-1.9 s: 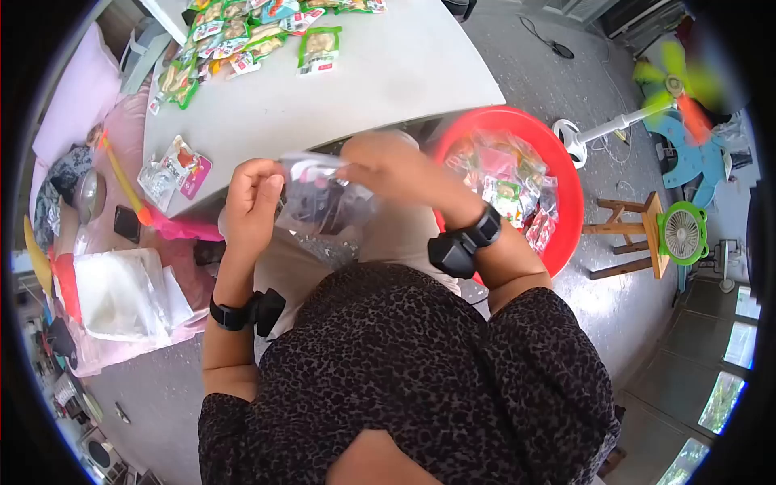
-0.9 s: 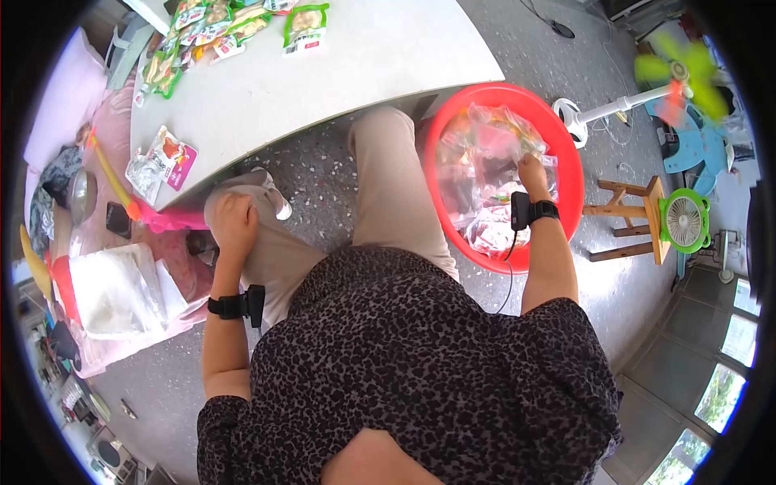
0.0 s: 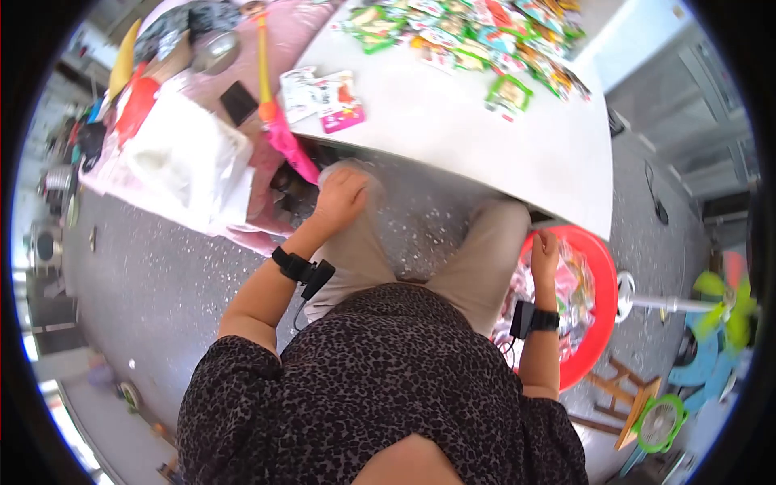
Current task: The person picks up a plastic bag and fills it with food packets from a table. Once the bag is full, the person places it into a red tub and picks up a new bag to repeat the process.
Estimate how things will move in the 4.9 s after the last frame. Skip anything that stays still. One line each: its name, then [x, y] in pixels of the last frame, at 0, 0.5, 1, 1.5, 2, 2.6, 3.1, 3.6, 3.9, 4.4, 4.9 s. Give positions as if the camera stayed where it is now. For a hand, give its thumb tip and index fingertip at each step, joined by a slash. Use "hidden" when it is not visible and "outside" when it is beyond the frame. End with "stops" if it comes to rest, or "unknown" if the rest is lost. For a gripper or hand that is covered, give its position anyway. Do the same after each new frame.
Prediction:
clear zip bag: hidden hidden [188, 153] [326, 148] [366, 148] [384, 141] [393, 141] [413, 109] [424, 124] [428, 117] [426, 117]
left hand: [363, 191]/[364, 182] [204, 145]/[195, 141] [190, 148]/[191, 153] [338, 126]/[325, 138] [400, 153]/[388, 149] [426, 172]/[418, 179] [427, 173]/[425, 177] [424, 138]/[420, 127] [385, 50]/[378, 43] [371, 16]/[360, 10] [401, 24]/[388, 20]
right hand: [535, 238]/[540, 231] [492, 226]/[499, 213] [493, 225]/[498, 214] [427, 204]/[428, 187] [416, 179]/[409, 180] [432, 158]/[423, 162] [432, 154]/[426, 157] [470, 138]/[468, 140] [473, 142]/[478, 136] stops

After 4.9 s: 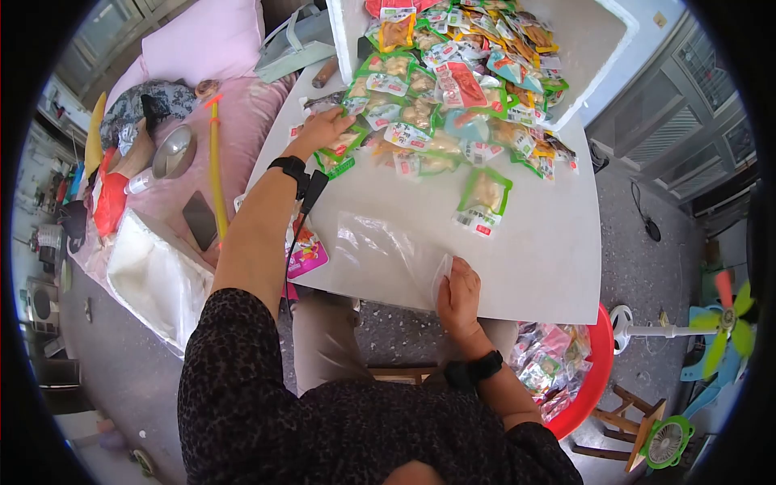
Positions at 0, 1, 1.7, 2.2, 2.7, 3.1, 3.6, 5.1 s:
clear zip bag: [390, 257] [403, 300] [361, 276] [330, 244] [327, 250] [334, 252] [335, 251] [363, 269]
green food packet: [343, 142] [394, 202] [396, 205] [396, 205] [431, 224] [458, 275] [450, 285] [444, 342]
green food packet: hidden [357, 179] [343, 202] stops
green food packet: [336, 162] [403, 222] [392, 227] stops
left hand: [354, 119]/[341, 111] [376, 193]/[364, 175] [373, 311]/[370, 305] [375, 280]/[371, 279] [379, 282]/[373, 281] [384, 279]/[378, 276] [385, 280]/[379, 277] [399, 290]/[395, 285]
right hand: [444, 280]/[448, 268] [458, 294]/[452, 295] [419, 292]/[415, 289] [428, 207]/[436, 201] [472, 204]/[473, 201] [467, 221]/[475, 205] [457, 286]/[479, 272] [466, 308]/[462, 298]

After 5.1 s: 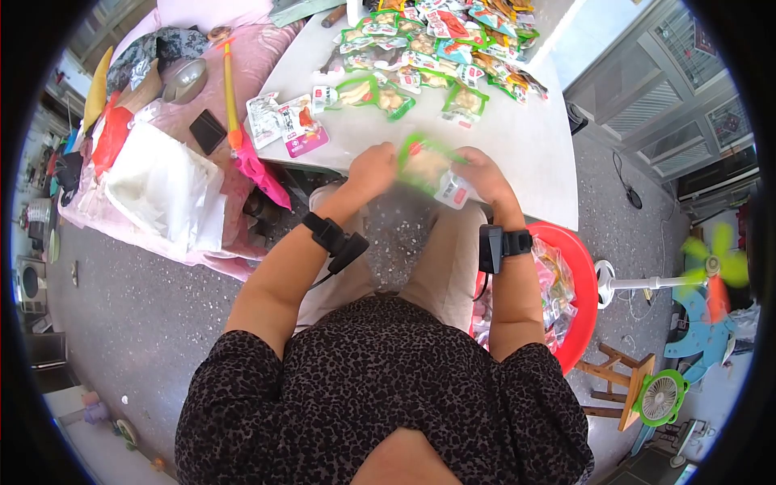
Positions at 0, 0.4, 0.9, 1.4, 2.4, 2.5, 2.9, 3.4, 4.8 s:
clear zip bag: [361, 138] [378, 143] [386, 146] [365, 138] [366, 140] [366, 140] [375, 143] [375, 144] [386, 155]
green food packet: [434, 171] [410, 158] [388, 142] [359, 134] [358, 135] [358, 135] [369, 135] [370, 136] [379, 141]
green food packet: [347, 93] [347, 93] [347, 93] [347, 93] [447, 123] [453, 155] [444, 178] [449, 180] [384, 159]
left hand: [392, 156]/[388, 156] [411, 168]/[407, 167] [412, 170]/[409, 168] [402, 170]/[401, 168] [403, 161]/[400, 161] [404, 157]/[402, 156] [408, 167]/[420, 147] [412, 172]/[422, 163] [433, 168]/[439, 151]
right hand: [452, 167]/[448, 160] [430, 156]/[431, 149] [430, 155]/[429, 147] [394, 99]/[399, 91] [456, 88]/[455, 79] [452, 117]/[449, 108] [432, 137]/[427, 130] [492, 192]/[492, 193] [429, 170]/[426, 167]

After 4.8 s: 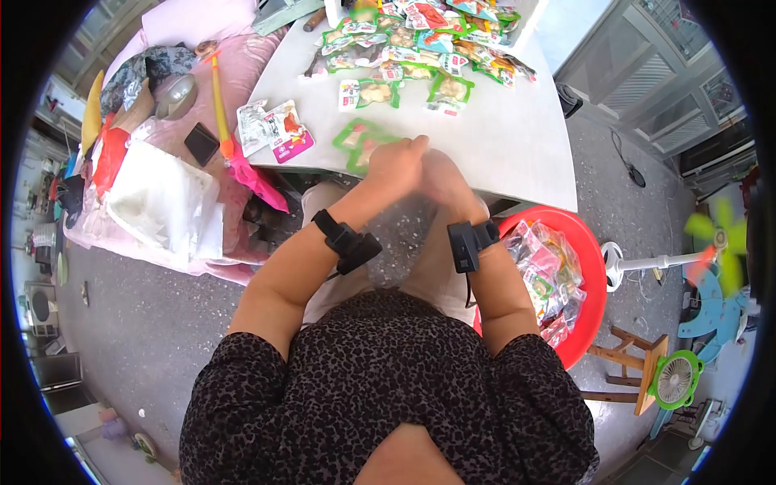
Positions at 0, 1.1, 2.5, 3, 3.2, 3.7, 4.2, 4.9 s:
green food packet: [371, 154] [355, 151] [357, 155] [354, 156] [350, 154] [345, 153] stops
green food packet: [449, 93] [453, 101] [472, 165] [452, 183] [446, 184] [409, 163] [386, 145] [376, 140]
left hand: [418, 159]/[423, 141] [411, 165]/[412, 144] [410, 162]/[406, 161] [407, 160]/[401, 163] [400, 158]/[394, 160] [410, 180]/[406, 179] [411, 186]/[406, 183] [383, 210]/[386, 187]
right hand: [415, 161]/[413, 159] [456, 114]/[462, 111] [490, 181]/[486, 176] [482, 192]/[476, 181] [477, 191]/[470, 182] [427, 174]/[423, 166] [418, 173]/[415, 175] [426, 175]/[424, 171]

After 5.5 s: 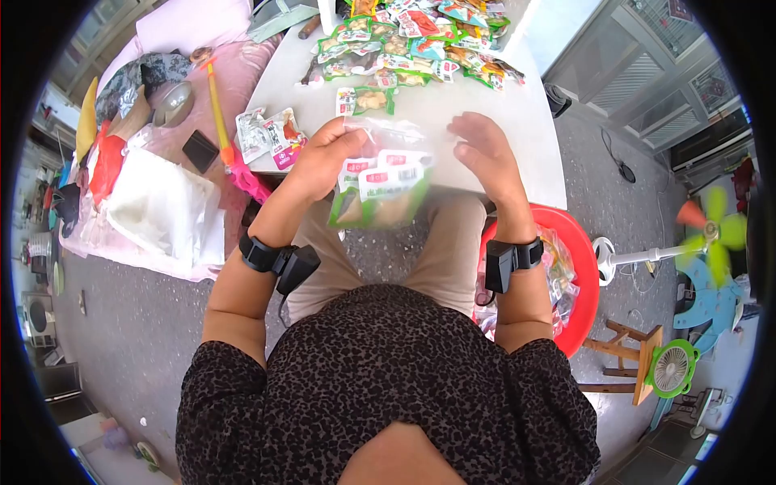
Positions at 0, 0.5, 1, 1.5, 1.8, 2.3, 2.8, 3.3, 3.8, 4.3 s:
clear zip bag: [382, 176] [413, 230] [549, 273] [543, 291] [525, 286] stops
green food packet: [390, 194] [410, 240] [534, 292] [535, 293] [525, 294] hidden hidden hidden hidden hidden
clear zip bag: hidden hidden hidden hidden hidden hidden hidden [162, 209] [315, 211] [363, 193]
left hand: [360, 135]/[369, 133] [391, 202]/[399, 205] [348, 223]/[351, 226] unknown
right hand: [457, 146]/[461, 119] [455, 226]/[453, 221] [559, 267]/[559, 270] [560, 298]/[560, 298] [528, 323]/[527, 324] [481, 217]/[485, 210] [444, 215]/[446, 206] [445, 216]/[446, 207] [397, 201]/[396, 188] [420, 176]/[419, 179]

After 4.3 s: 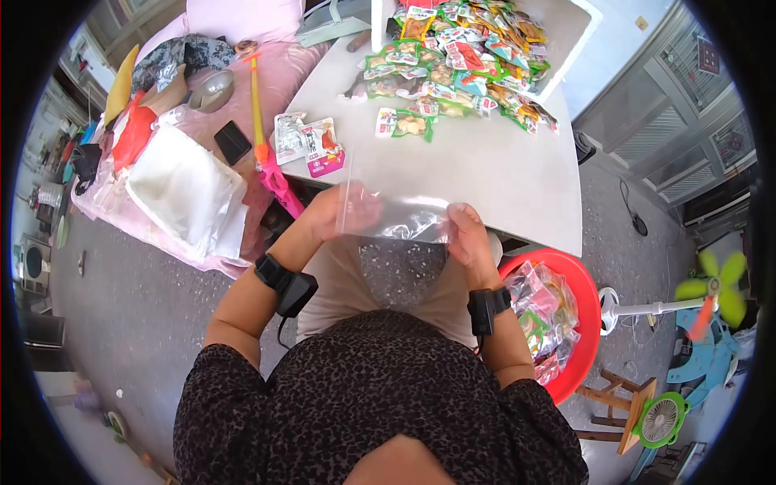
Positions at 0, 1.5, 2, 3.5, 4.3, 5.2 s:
green food packet: [405, 124] [405, 124] [405, 124] [461, 164] [452, 173] [412, 175]
clear zip bag: [395, 215] [406, 210] [343, 149] [383, 155] [389, 162] [392, 159]
left hand: [356, 182]/[369, 188] [404, 227]/[397, 229] [383, 197]/[384, 191] [415, 181]/[411, 179] [422, 176]/[418, 179] [429, 181]/[426, 179]
right hand: [452, 207]/[451, 210] [418, 210]/[412, 210] [390, 172]/[388, 168] [461, 172]/[462, 158] [446, 179]/[451, 169] [444, 184]/[443, 186]

